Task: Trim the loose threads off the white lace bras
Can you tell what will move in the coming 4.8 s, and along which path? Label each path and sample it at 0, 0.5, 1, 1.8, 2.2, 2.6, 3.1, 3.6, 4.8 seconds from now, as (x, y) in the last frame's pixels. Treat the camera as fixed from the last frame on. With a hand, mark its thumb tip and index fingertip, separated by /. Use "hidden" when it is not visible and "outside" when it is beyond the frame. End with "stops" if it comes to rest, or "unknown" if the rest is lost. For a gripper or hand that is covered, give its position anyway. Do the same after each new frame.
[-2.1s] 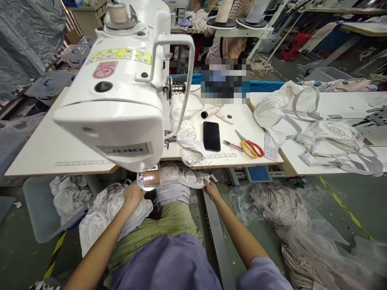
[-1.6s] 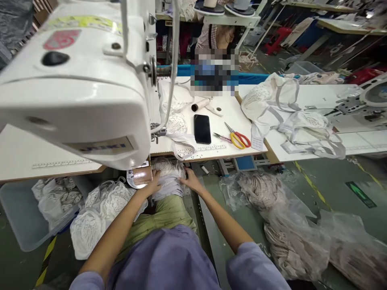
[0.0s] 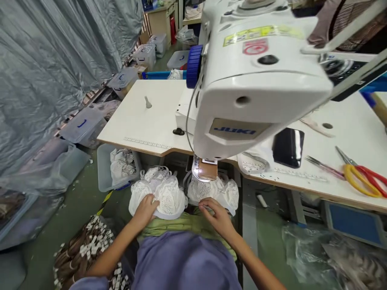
white lace bra: (158, 197) (87, 213) (158, 200) (181, 214) (179, 214) (184, 205) (184, 200) (182, 196) (179, 193)
red and yellow scissors: (359, 174) (359, 174) (359, 174) (359, 174) (359, 174) (359, 174) (359, 174) (359, 174) outside
left hand: (155, 214)/(160, 204) (70, 195)/(83, 182) (128, 195)/(136, 185) (200, 204)/(207, 201) (198, 199)/(197, 199) (196, 198)/(193, 204) (197, 200)/(195, 204) (200, 199)/(200, 199) (208, 191)/(201, 194)
right hand: (201, 207)/(199, 208) (168, 243)/(162, 216) (191, 185)/(186, 185) (196, 202)/(199, 212) unknown

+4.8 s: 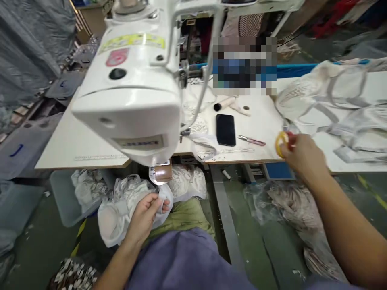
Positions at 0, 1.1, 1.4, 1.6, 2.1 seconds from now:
red and yellow scissors: (285, 140) (189, 216) (192, 217) (191, 216) (194, 219)
left hand: (165, 197)/(163, 199) (167, 201)/(168, 201) (169, 203)/(170, 203) (169, 204)/(171, 204) (169, 206)/(172, 207)
right hand: (278, 142)/(286, 141) (188, 230)/(180, 200) (183, 227)/(179, 199) (183, 222)/(178, 198) (186, 223)/(180, 201)

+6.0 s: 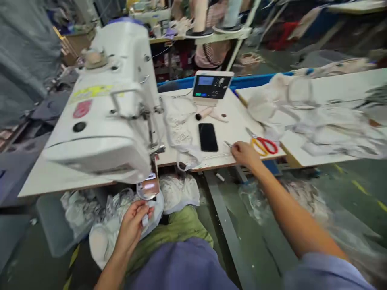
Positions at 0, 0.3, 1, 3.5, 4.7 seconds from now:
white lace bra: (121, 226) (114, 233) (114, 234) (143, 227) (181, 252)
pink thread snips: (232, 147) (191, 208) (158, 218) (244, 163) (234, 145)
left hand: (149, 208)/(146, 204) (148, 211)/(146, 208) (149, 213)/(147, 208) (147, 205)/(146, 205) (185, 230)/(180, 218)
right hand: (231, 148)/(230, 149) (194, 204)/(194, 202) (157, 221)/(155, 222) (234, 161)/(236, 158) (187, 232)/(194, 239)

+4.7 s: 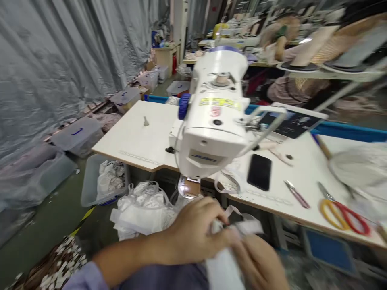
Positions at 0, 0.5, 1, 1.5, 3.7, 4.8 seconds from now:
white lace bra: (221, 254) (208, 223) (199, 203) (199, 200) (203, 204) (202, 227)
left hand: (240, 235)/(233, 224) (204, 197)/(195, 212) (190, 192)/(194, 188) (187, 187)/(190, 185) unknown
right hand: (229, 242)/(231, 254) (211, 192)/(205, 200) (203, 174)/(204, 177) (205, 169)/(209, 177) (203, 172)/(204, 173) (201, 238)/(197, 238)

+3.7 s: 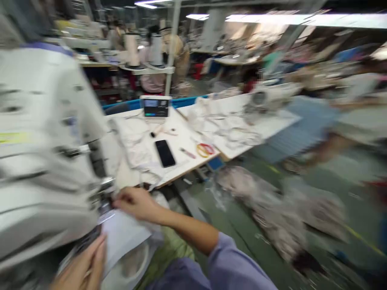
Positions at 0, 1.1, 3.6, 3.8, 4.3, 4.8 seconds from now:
white lace bra: (126, 246) (135, 288) (147, 219) (150, 220) (147, 222) (147, 222)
right hand: (109, 208)/(113, 206) outside (184, 199)/(182, 200) (182, 208)/(183, 212) outside outside

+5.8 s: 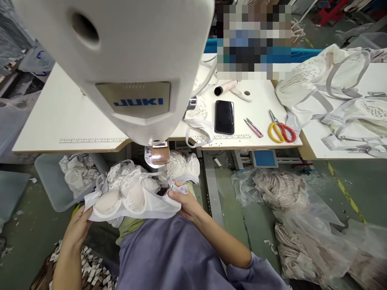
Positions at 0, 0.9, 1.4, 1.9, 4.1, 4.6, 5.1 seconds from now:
white lace bra: (130, 201) (167, 186) (260, 64) hidden (211, 65) stops
white lace bra: hidden (139, 182) (139, 182) (99, 202) (203, 175) (157, 185) (171, 182)
right hand: (169, 192)/(170, 189) (177, 209)/(170, 189) (263, 51)/(264, 51) (189, 142)/(190, 141) (214, 169)/(218, 167) (218, 178)/(224, 175) (212, 185)/(222, 186)

